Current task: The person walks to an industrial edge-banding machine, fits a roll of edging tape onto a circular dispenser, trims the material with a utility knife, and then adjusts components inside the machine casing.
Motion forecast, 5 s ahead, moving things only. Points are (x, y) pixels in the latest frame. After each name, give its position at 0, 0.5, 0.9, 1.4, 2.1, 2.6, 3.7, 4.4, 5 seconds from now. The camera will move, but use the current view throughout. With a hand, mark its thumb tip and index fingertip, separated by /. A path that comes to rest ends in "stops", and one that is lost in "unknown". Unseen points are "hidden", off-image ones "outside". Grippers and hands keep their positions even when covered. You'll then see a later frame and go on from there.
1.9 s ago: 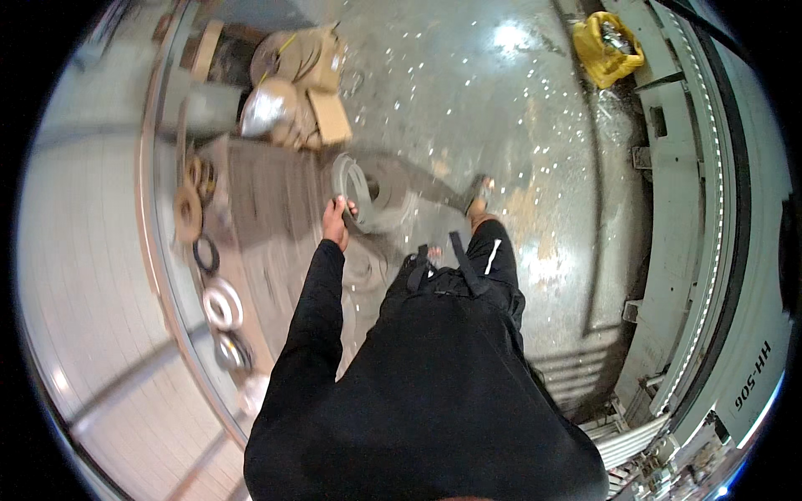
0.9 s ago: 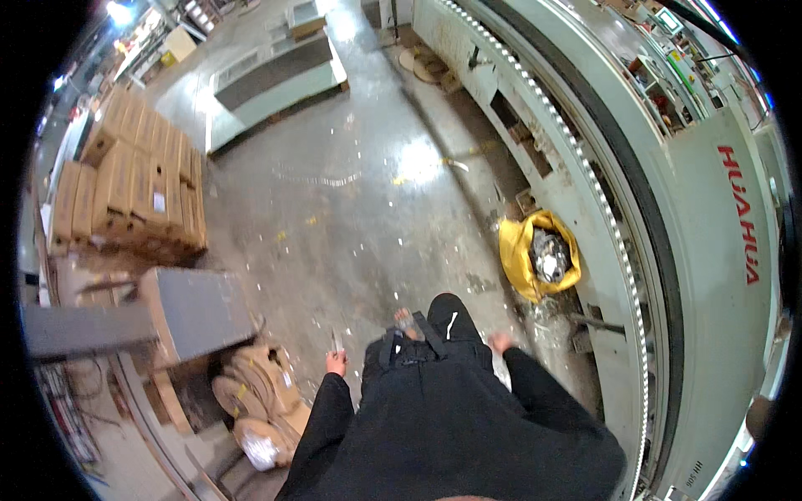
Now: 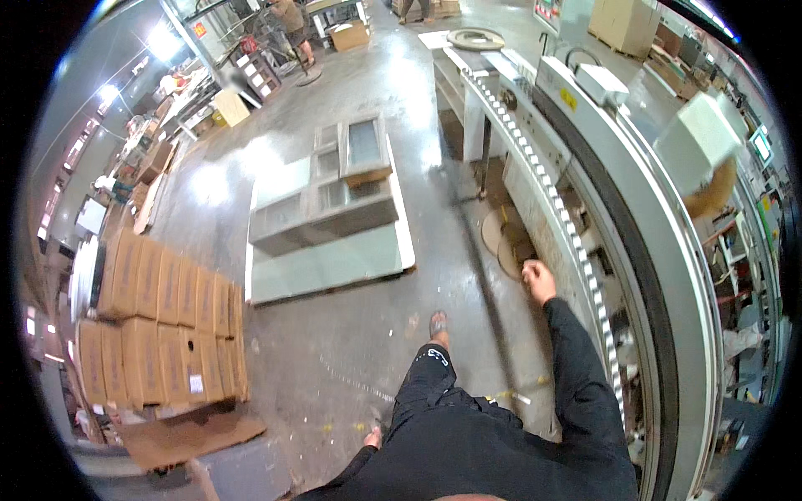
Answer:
grey roll of edging tape: (376, 426) (353, 193) (359, 139) (329, 92) (353, 55) (364, 41) (544, 21) (600, 49) (656, 86)
left hand: (375, 411)/(383, 420) (353, 205)/(352, 209) (331, 136)/(339, 141) (325, 87)/(328, 93) (356, 41)/(357, 47) (372, 38)/(370, 42) (536, 18)/(538, 23) (595, 53)/(598, 59) (629, 102)/(626, 102)
right hand: (525, 268)/(524, 264) (486, 168)/(478, 173) (454, 52)/(451, 55) (413, 45)/(417, 47) (430, 45)/(436, 48) (432, 35)/(436, 38) (539, 20)/(537, 23) (596, 48)/(596, 50) (652, 83)/(652, 86)

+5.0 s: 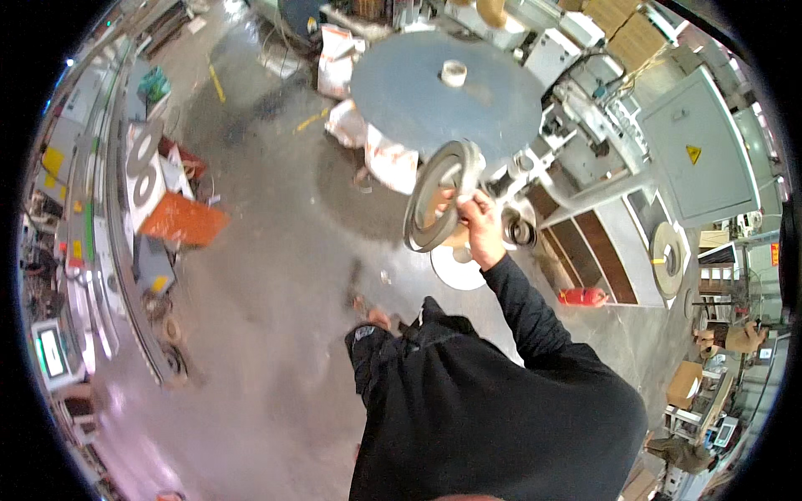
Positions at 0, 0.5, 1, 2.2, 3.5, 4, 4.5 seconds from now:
grey roll of edging tape: (441, 195) (484, 78) (457, 75) stops
left hand: (362, 413)/(366, 416) (218, 172)/(219, 173) (225, 209)/(225, 215) (325, 34)/(327, 33) outside (382, 45)/(384, 47) (395, 70)/(398, 69)
right hand: (459, 199)/(451, 198) (472, 73)/(481, 82) (431, 79)/(443, 83) (369, 82)/(374, 83) (348, 46)/(348, 50) (338, 33)/(338, 35) (291, 55)/(290, 59)

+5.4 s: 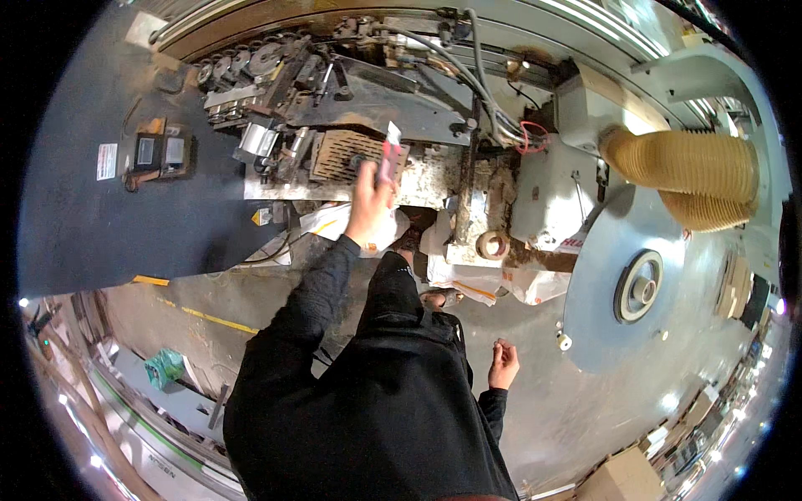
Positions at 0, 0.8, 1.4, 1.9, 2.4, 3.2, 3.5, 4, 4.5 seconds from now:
red utility knife: (390, 155) (311, 67) (305, 73) (310, 63) (314, 64) (313, 67) stops
left hand: (390, 173)/(388, 175) (311, 69)/(296, 67) (302, 75)/(287, 71) (310, 66)/(296, 66) stops
right hand: (499, 344)/(500, 342) (494, 334)/(495, 333) (494, 331)/(496, 330) (487, 334)/(489, 332) (490, 333)/(492, 331) (489, 333)/(491, 330) (489, 328)/(489, 325) (490, 334)/(492, 331) (490, 327)/(491, 324)

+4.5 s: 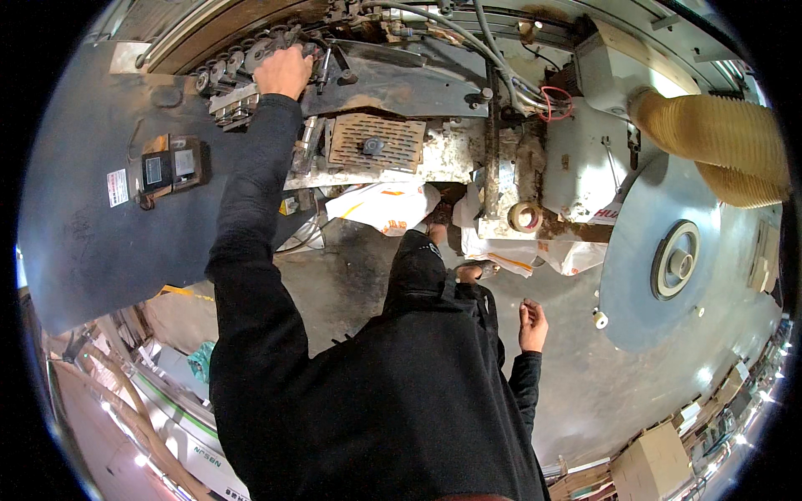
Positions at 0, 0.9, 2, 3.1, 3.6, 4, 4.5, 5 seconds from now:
red utility knife: (312, 54) (315, 58) (313, 55) (522, 187) (532, 183) stops
left hand: (310, 57)/(295, 54) (309, 58)/(296, 51) (308, 58)/(292, 51) (518, 199)/(511, 191) (247, 89)/(255, 91) (272, 30)/(277, 32) (279, 35)/(276, 37) (281, 30)/(286, 35)
right hand: (524, 306)/(526, 303) (521, 309)/(524, 306) (519, 307)/(521, 303) (537, 315)/(540, 311) (520, 328)/(519, 329) (519, 347)/(517, 349) (508, 352)/(506, 352) (511, 344)/(509, 345)

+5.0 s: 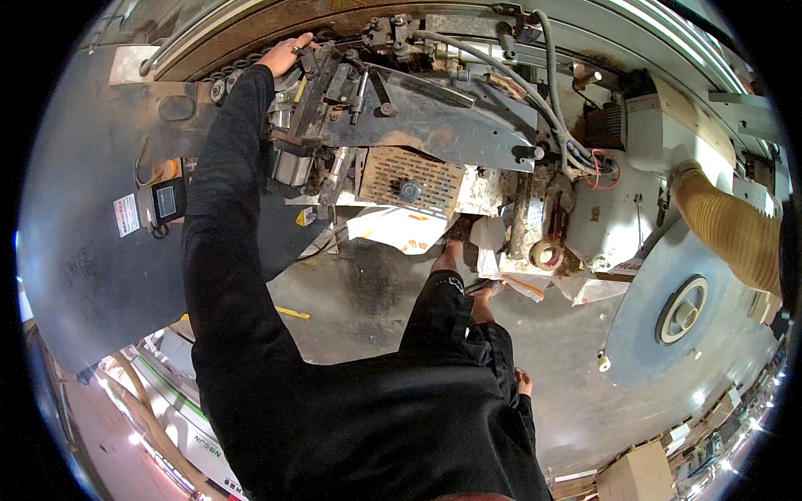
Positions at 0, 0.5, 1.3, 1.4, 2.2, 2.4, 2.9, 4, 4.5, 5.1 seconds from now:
left hand: (306, 38)/(311, 42) (244, 99)/(250, 95) (351, 97)/(353, 81) (359, 87)/(358, 72) (371, 67)/(371, 70) (366, 65)/(368, 66) (361, 76)/(368, 65) (365, 78)/(374, 65) (385, 108)/(374, 103) (431, 176)/(426, 171)
right hand: (517, 368)/(515, 368) (515, 367)/(513, 365) (536, 335)/(534, 334) (532, 339)/(531, 338) (522, 346)/(519, 346) (523, 344)/(521, 345) (527, 340)/(525, 339) (537, 332)/(535, 331) (544, 325)/(543, 323) (520, 341)/(518, 340)

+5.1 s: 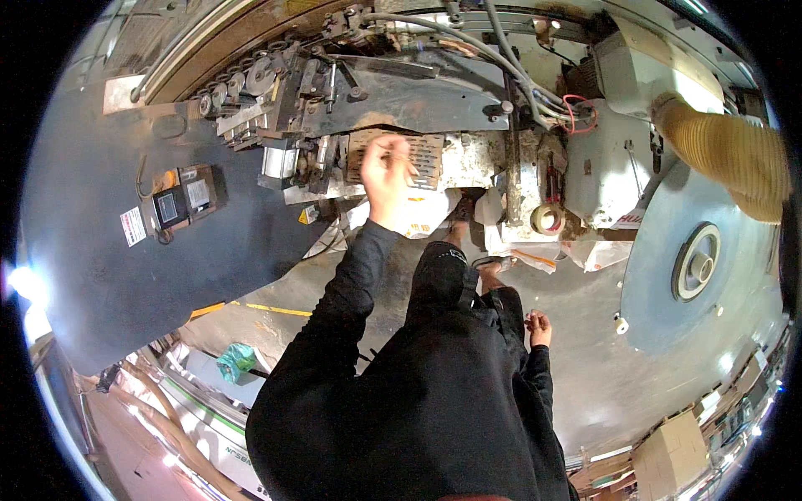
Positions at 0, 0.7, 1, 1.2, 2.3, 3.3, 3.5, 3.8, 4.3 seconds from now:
dark-handled scraper tool: hidden hidden hidden hidden hidden hidden (518, 122) (546, 146) (557, 247)
left hand: (405, 144)/(402, 141) (486, 290)/(481, 285) (458, 299)/(450, 294) (451, 292)/(449, 290) (395, 262)/(400, 256) (402, 274)/(406, 271) (408, 275)/(411, 272) (425, 272)/(428, 269) (519, 263)/(509, 231)
right hand: (533, 313)/(531, 312) (534, 241)/(535, 238) (532, 221)/(531, 216) (521, 231)/(520, 228) (525, 143)/(532, 147) (529, 123)/(531, 129) (528, 119)/(531, 125) (551, 156)/(550, 154) (573, 248)/(567, 238)

